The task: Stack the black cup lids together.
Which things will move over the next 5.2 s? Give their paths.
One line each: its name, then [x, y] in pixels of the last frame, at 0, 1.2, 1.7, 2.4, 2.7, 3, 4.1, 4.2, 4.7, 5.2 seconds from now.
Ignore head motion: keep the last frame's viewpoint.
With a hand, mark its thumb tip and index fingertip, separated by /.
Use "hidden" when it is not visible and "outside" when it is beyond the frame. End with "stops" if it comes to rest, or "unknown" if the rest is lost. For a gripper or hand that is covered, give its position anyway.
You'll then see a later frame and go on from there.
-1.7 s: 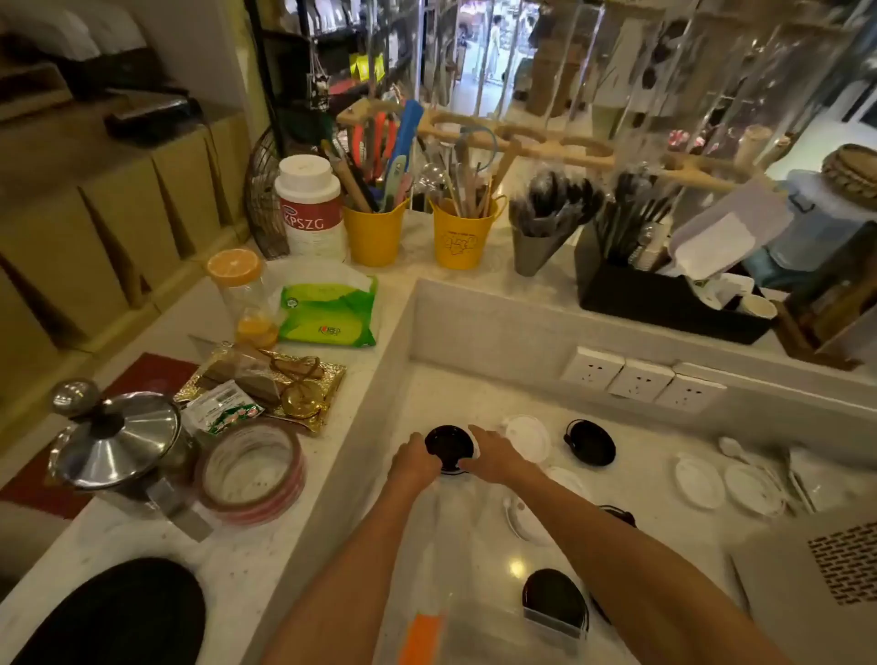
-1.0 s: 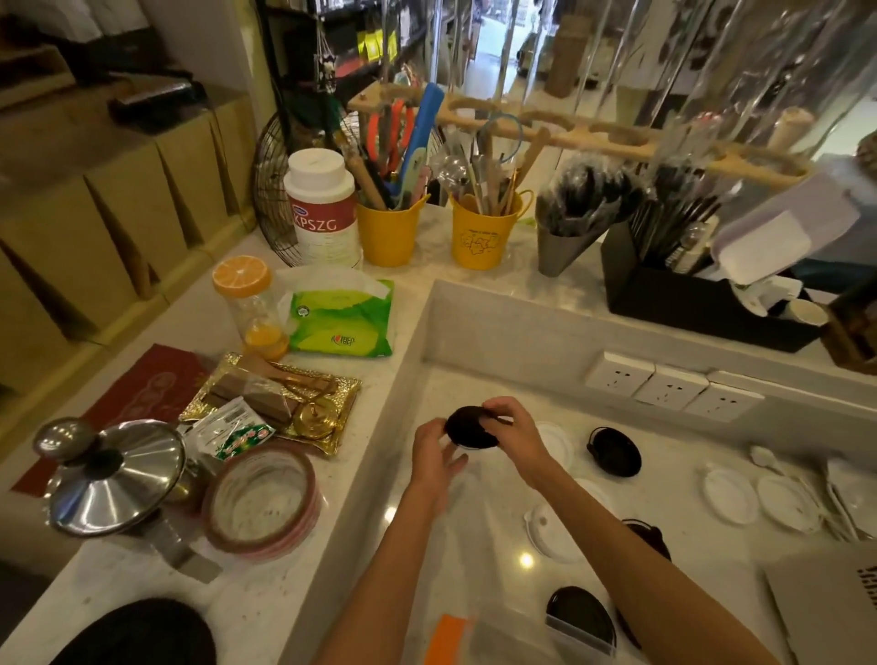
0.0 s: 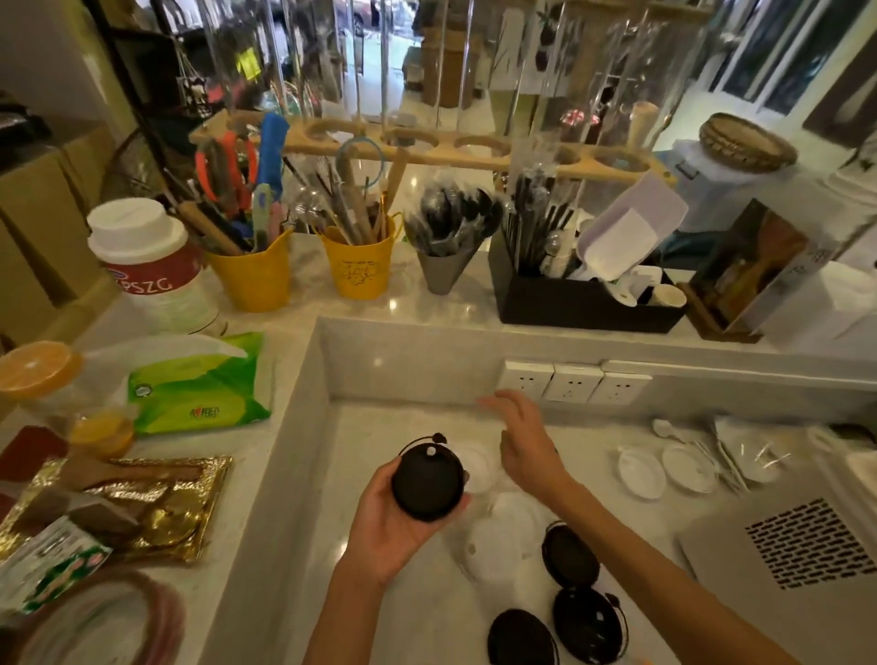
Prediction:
black cup lid: [428, 481] [414, 537] hidden hidden hidden hidden hidden hidden hidden hidden
black cup lid: hidden [453, 551] [445, 568] [454, 566] [450, 568] [453, 568] hidden hidden hidden hidden
black cup lid: [570, 554] [570, 554] [570, 554] [570, 554] [567, 549] [574, 525] [501, 633] [502, 635] [475, 615] [512, 637]
black cup lid: [589, 624] [589, 624] [589, 624] [589, 624] [589, 624] [589, 624] [589, 624] [587, 622] [576, 615] [541, 614]
left hand: [423, 465]/[442, 457] [401, 502]/[447, 491] [416, 529]/[449, 499] [446, 520]/[460, 501] [441, 527]/[450, 507] [428, 522]/[447, 507] [469, 557]/[508, 556] [478, 562]/[505, 553] [468, 567]/[476, 549] [526, 593]/[523, 565]
right hand: [512, 439]/[485, 395] [457, 529]/[448, 489] [425, 573]/[441, 493] [538, 499]/[547, 471] [554, 574]/[577, 526] [557, 530]/[582, 502] [496, 659]/[473, 573] outside/[478, 561] [577, 662]/[567, 588] [550, 616]/[531, 587]

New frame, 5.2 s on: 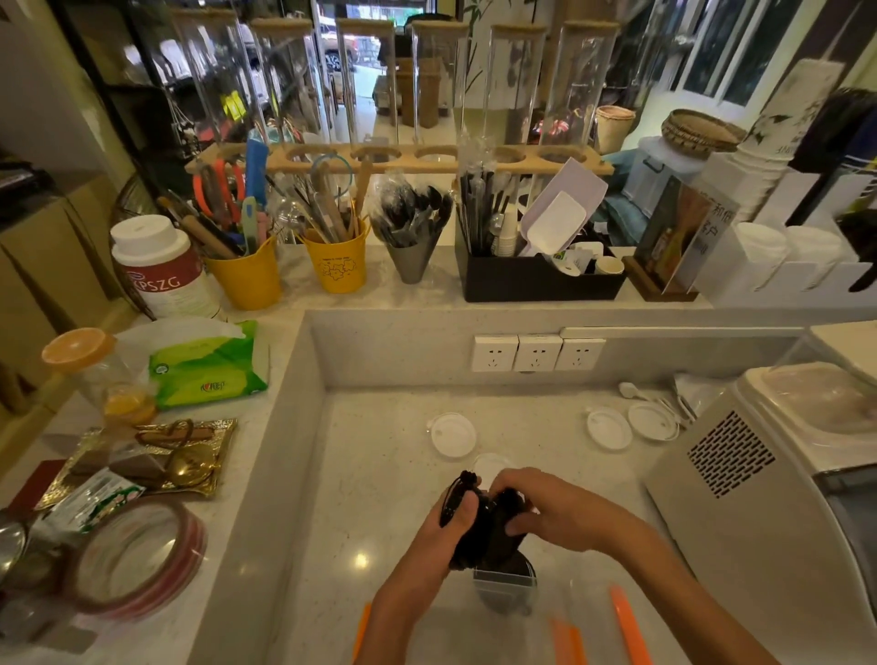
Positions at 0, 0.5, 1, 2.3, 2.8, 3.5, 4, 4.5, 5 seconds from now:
black cup lid: [504, 527] [462, 508] [465, 518] [418, 527] hidden hidden hidden hidden hidden
black cup lid: [506, 580] [506, 580] [506, 580] [511, 524] [468, 536] [436, 536] [431, 544] [484, 597] [455, 638]
left hand: [479, 494]/[484, 485] [458, 489]/[453, 469] [443, 477]/[469, 471] [418, 491]/[421, 478] [433, 489]/[471, 483] [411, 488]/[452, 489] [386, 499]/[432, 483] [398, 532]/[400, 504] [403, 583]/[414, 557]
right hand: [507, 521]/[490, 500] [457, 520]/[467, 470] [470, 550]/[448, 476] [510, 544]/[502, 487] [472, 567]/[451, 494] [481, 548]/[421, 567] [444, 541]/[441, 513] [504, 587]/[496, 572] [471, 642]/[482, 631]

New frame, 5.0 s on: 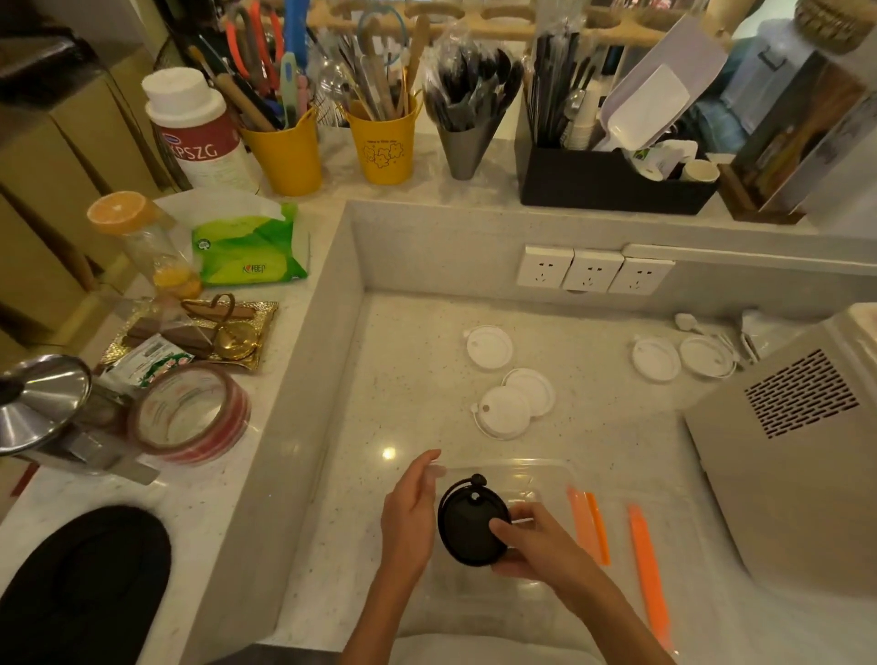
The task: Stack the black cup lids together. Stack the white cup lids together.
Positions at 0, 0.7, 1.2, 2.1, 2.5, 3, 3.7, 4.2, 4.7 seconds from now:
black cup lid: [474, 524] [461, 540] [460, 543] [459, 528] stops
white cup lid: [488, 347] [488, 347] [488, 347] [484, 339] [503, 311] [569, 324] [485, 333] [441, 336] hidden
white cup lid: [707, 357] [707, 357] [707, 357] [707, 357] [707, 357] [644, 357] [558, 357] [502, 296] [449, 330]
white cup lid: [655, 359] [655, 359] [655, 359] [655, 359] [655, 359] [655, 359] [512, 366] [471, 372] [471, 372]
left hand: [430, 471]/[442, 451] [427, 473]/[444, 450] [430, 475]/[442, 450] [466, 334]/[484, 342] [472, 288]/[513, 306] [571, 298]/[582, 307] [478, 310]/[493, 314] [420, 298]/[449, 307] [454, 317]/[451, 287]
right hand: [490, 529]/[500, 522] [473, 537]/[493, 538] [478, 535]/[494, 537] [483, 355]/[485, 340] [508, 308]/[511, 300] [673, 308]/[680, 311] [525, 357]/[522, 351] [523, 304]/[525, 264] [456, 342]/[459, 303]

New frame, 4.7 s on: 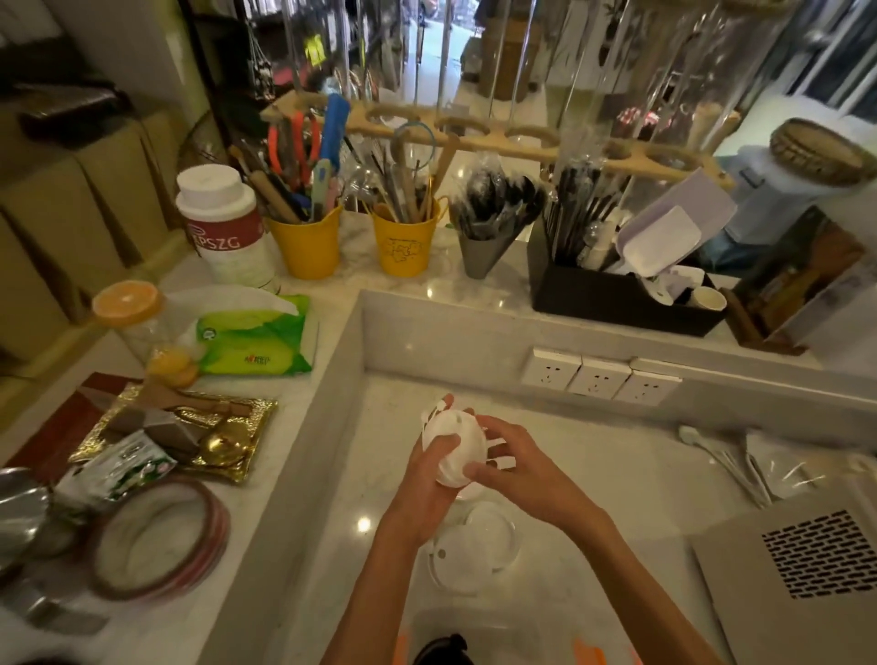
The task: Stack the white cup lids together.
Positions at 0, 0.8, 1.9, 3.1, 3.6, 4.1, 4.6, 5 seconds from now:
white cup lid: [455, 446] [379, 481] hidden hidden hidden hidden hidden hidden
white cup lid: [471, 488] [442, 472] [423, 513] [443, 502] [418, 530] [379, 532] hidden hidden
white cup lid: [460, 559] [460, 559] [460, 559] [460, 559] [460, 559] [456, 563] [417, 515] [443, 518]
left hand: [463, 436]/[461, 398] [379, 456]/[386, 440] [423, 482]/[438, 459] [462, 488]/[452, 452] [434, 500]/[451, 488] [383, 502]/[388, 483] [408, 505]/[403, 454] [470, 536]/[442, 451]
right hand: [463, 464]/[468, 417] [438, 499]/[444, 446] [431, 499]/[430, 462] [462, 468]/[458, 456] [429, 494]/[414, 480] [456, 587]/[443, 531] [406, 537]/[416, 469] [439, 533]/[447, 470]

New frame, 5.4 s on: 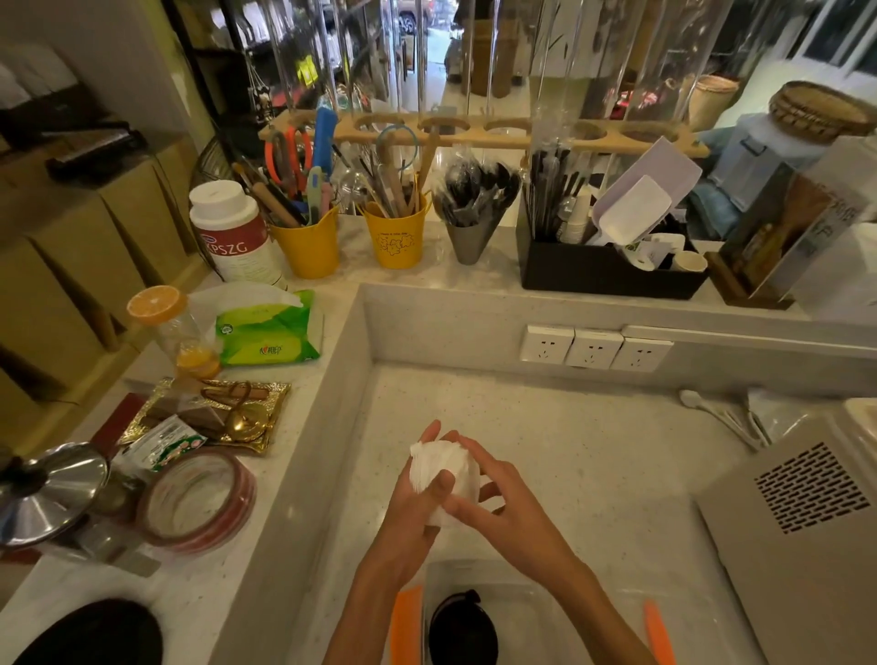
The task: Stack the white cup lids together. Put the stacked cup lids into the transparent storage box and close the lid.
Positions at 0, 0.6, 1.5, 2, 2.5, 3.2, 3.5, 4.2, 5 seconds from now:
black cup lid: [462, 632] [462, 632] [462, 632] [462, 632] [462, 632] [461, 618] [454, 615] [470, 620] [462, 620]
white cup lid: [449, 476] [470, 462] [472, 475] [484, 447] [509, 517] [527, 645] [531, 652] [521, 645] [525, 633]
left hand: [470, 470]/[447, 424] [515, 484]/[468, 407] [494, 495]/[485, 413] [468, 461]/[457, 416] [487, 505]/[502, 511] [481, 641]/[461, 586] [477, 620]/[476, 580] [473, 632]/[485, 592] [423, 590]/[431, 543]
right hand: [444, 489]/[457, 431] [473, 479]/[480, 430] [466, 509]/[483, 434] [490, 466]/[512, 415] [478, 564]/[504, 473] outside/[505, 598] outside/[503, 608] [517, 660]/[511, 596] [580, 600]/[586, 571]

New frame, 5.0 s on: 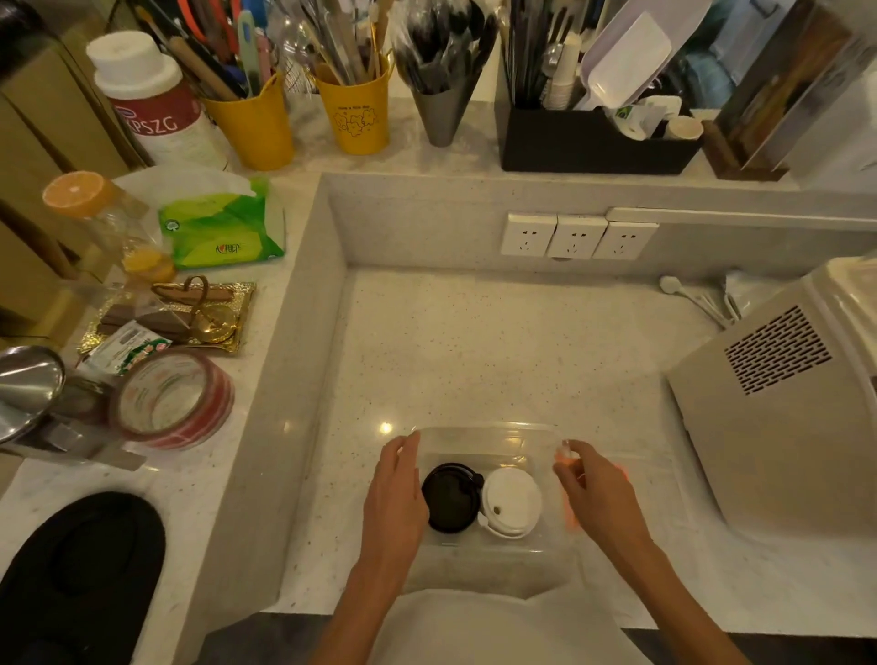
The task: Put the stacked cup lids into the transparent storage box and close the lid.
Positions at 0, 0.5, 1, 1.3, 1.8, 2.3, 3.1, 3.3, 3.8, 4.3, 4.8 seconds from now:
clear storage box with orange latches: [484, 494] [484, 494] [484, 494] [484, 494] [484, 494] [484, 494] [484, 494] [484, 494] [478, 470] [478, 466] [473, 451]
clear box lid with orange handle: [637, 528] [637, 528] [648, 536] [680, 532] [532, 410] [480, 472] [485, 467] [486, 472] [482, 459] [481, 455] [475, 440]
left hand: [411, 467]/[416, 427] [489, 419]/[492, 405] [621, 470]/[610, 464] [649, 456]/[641, 452] [458, 393]/[447, 380] [405, 474]/[394, 472] [413, 467]/[397, 463] [412, 466]/[397, 462] [411, 459]/[395, 457] [411, 453]/[397, 456] [408, 435]/[372, 416]
right hand: [556, 464]/[563, 441] [644, 479]/[629, 487] [655, 642]/[643, 631] [699, 623]/[692, 611] [609, 435]/[606, 427] [556, 474]/[563, 453] [560, 468]/[568, 450] [563, 475]/[571, 457] [556, 462]/[563, 442] [552, 456]/[560, 438] [544, 443]/[574, 423]

